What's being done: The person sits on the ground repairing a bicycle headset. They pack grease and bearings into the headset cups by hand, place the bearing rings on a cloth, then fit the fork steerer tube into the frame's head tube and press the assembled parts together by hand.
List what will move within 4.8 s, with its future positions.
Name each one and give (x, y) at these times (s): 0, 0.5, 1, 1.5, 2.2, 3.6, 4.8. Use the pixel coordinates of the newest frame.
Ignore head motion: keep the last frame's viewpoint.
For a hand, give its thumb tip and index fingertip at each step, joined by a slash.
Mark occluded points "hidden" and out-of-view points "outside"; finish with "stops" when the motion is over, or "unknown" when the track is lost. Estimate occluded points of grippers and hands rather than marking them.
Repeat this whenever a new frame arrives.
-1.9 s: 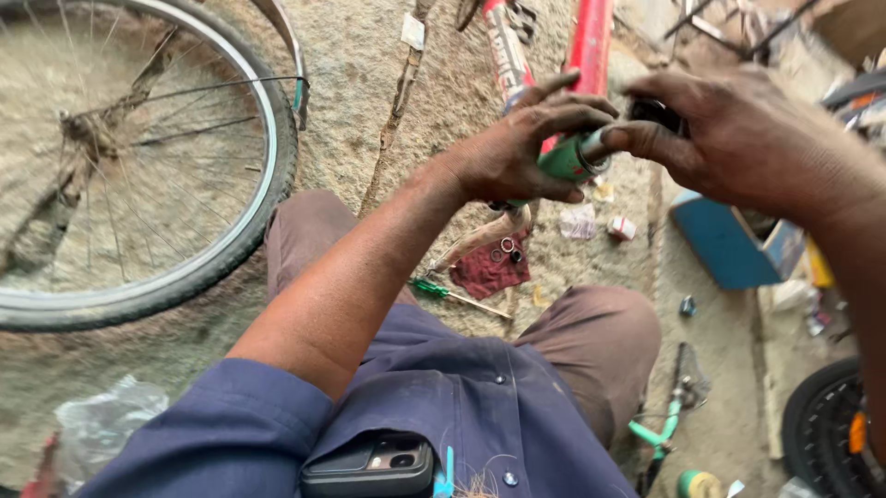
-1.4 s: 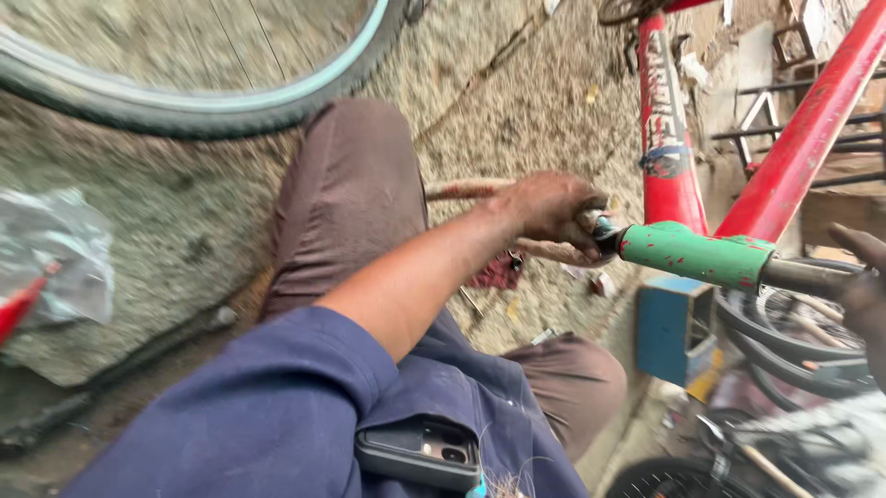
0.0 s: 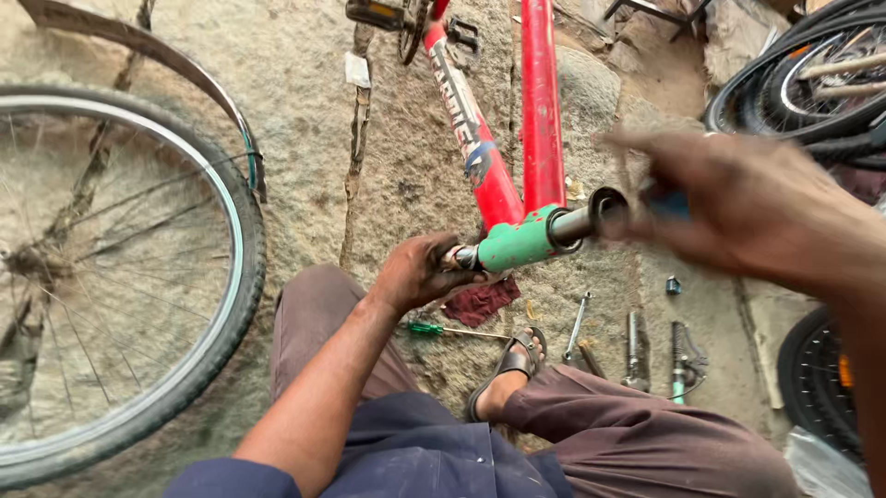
red bicycle frame with green head tube: (540, 138) (532, 139) (526, 139) (584, 111) (559, 108) (563, 100) (564, 111)
bicycle fork with steel steerer tube: (460, 257) (455, 259) (452, 259) (468, 260) (456, 254) (592, 225) (506, 285)
black threaded headset ring: (608, 212) (609, 213) (605, 216) (613, 216) (594, 233) (583, 229) (573, 232)
left hand: (479, 282)/(454, 262) (477, 283)/(451, 263) (477, 285)/(447, 267) (547, 297)/(523, 182) (571, 258)/(591, 212) (574, 292)/(559, 145) (549, 254)/(554, 152)
right hand: (612, 212)/(612, 132) (599, 251)/(586, 144) (630, 218)/(619, 143) (643, 209)/(610, 129) (655, 199)/(619, 159) (700, 196)/(635, 154) (714, 239)/(655, 214)

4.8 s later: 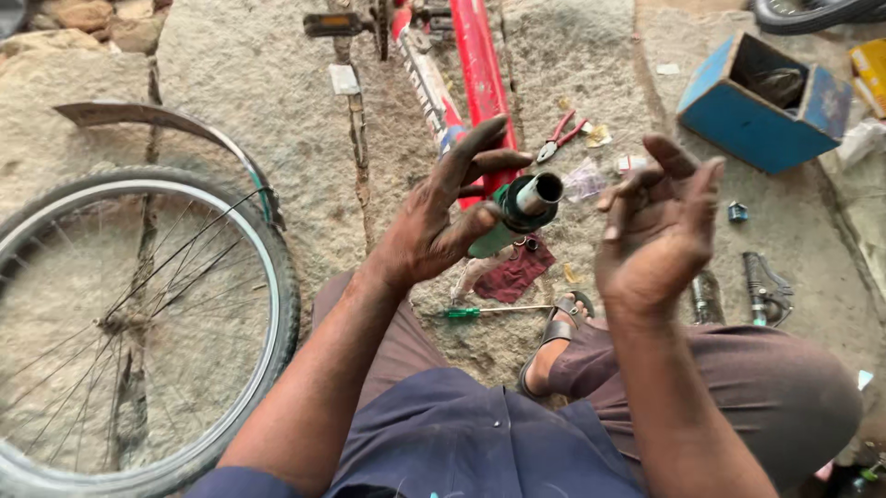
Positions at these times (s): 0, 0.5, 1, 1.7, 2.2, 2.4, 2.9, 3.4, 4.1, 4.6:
red bicycle frame with green head tube: (482, 83) (486, 63) (493, 81) outside outside outside outside outside (494, 11) (503, 6)
bicycle fork with steel steerer tube: (468, 274) (493, 270) (469, 245) (466, 236) (454, 226) (451, 230) (457, 231) (445, 236) (458, 237) (463, 235)
black threaded headset ring: (526, 205) (526, 196) (529, 200) (521, 185) (508, 175) (504, 177) (512, 174) (512, 185) (556, 192) (562, 190)
left hand: (500, 235)/(493, 125) (493, 194)/(491, 103) (496, 167)/(470, 48) (511, 105)/(526, 66) (524, 99)/(514, 109) (521, 98)/(513, 109) (522, 100)/(517, 105) (523, 104)/(523, 103) (568, 99)/(566, 95) (579, 102)/(580, 91)
right hand: (702, 172)/(633, 157) (614, 176)/(551, 149) (594, 202)/(558, 149) (502, 217)/(513, 156) (503, 221)/(524, 170) (499, 215)/(523, 164) (495, 210)/(518, 151) (507, 221)/(507, 133) (552, 208)/(603, 177) (556, 199)/(608, 173)

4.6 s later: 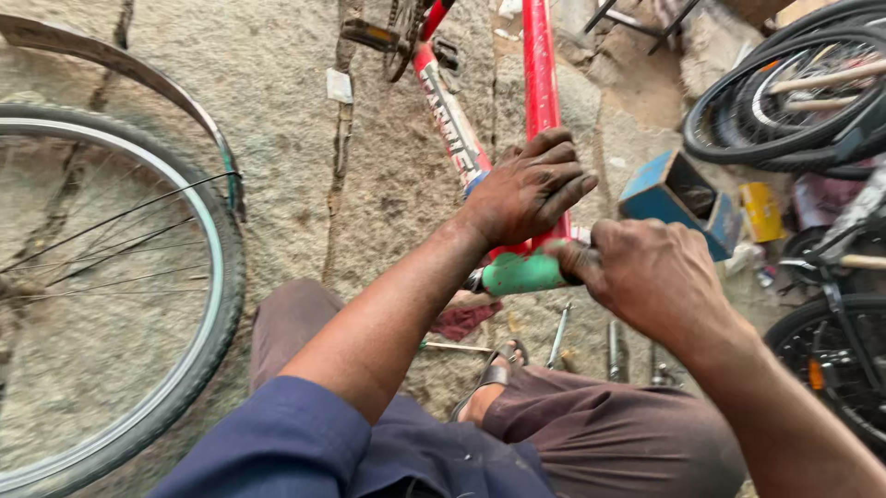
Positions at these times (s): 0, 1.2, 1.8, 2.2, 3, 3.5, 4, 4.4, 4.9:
red bicycle frame with green head tube: (541, 94) (534, 93) (529, 114) (531, 111) (525, 98) (520, 82) (516, 48) (505, 40) (514, 25)
bicycle fork with steel steerer tube: (475, 282) (466, 282) (500, 318) (443, 288) (442, 280) (483, 327) (478, 332) (479, 312) (427, 288)
black threaded headset ring: (570, 263) (558, 264) (543, 271) (553, 272) hidden hidden hidden hidden hidden
left hand: (587, 190)/(585, 180) (573, 189)/(568, 185) (537, 218)/(544, 193) (563, 289)/(559, 239) (548, 284)/(528, 213) (519, 282)/(529, 222) (493, 271)/(495, 219) (479, 257)/(484, 210) (509, 256)/(496, 200)
right hand: (561, 268)/(603, 256) (557, 282)/(567, 221) (609, 272)/(590, 215) (547, 261)/(539, 190) (463, 231)/(481, 153) (423, 259)/(452, 171) (423, 250)/(448, 179) (421, 243)/(444, 176) (413, 241)/(444, 179)

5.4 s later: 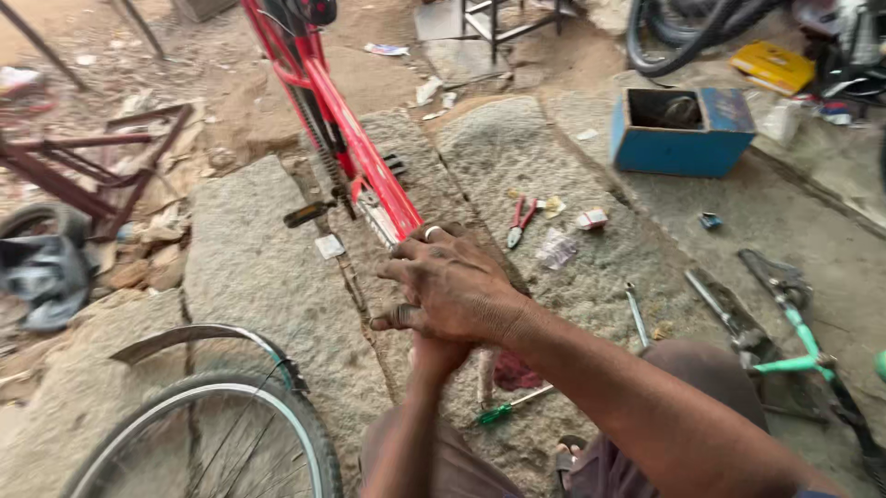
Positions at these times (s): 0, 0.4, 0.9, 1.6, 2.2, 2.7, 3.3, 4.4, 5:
red bicycle frame with green head tube: (354, 138) (377, 141) (395, 150) (401, 145) (393, 130) (401, 142) (411, 157) (395, 165) (386, 163)
bicycle fork with steel steerer tube: (486, 367) (511, 351) (467, 368) (529, 350) (456, 342) (456, 344) (515, 342) (495, 351) (496, 360)
black threaded headset ring: hidden hidden hidden hidden hidden hidden (491, 283) (462, 276) (463, 293)
left hand: (488, 305)/(454, 266) (471, 306)/(451, 265) (449, 305)/(429, 276) (482, 311)/(465, 267) (484, 278)/(447, 246) (510, 275)/(469, 248) (514, 324)/(446, 274) (488, 317)/(463, 322) (495, 339)/(468, 331)
right hand: (381, 340)/(386, 272) (401, 347)/(393, 290) (404, 352)/(385, 298) (421, 336)/(399, 282) (422, 323)/(402, 272) (427, 318)/(410, 271) (472, 314)/(443, 268) (442, 292)/(449, 284) (445, 318)/(445, 298)

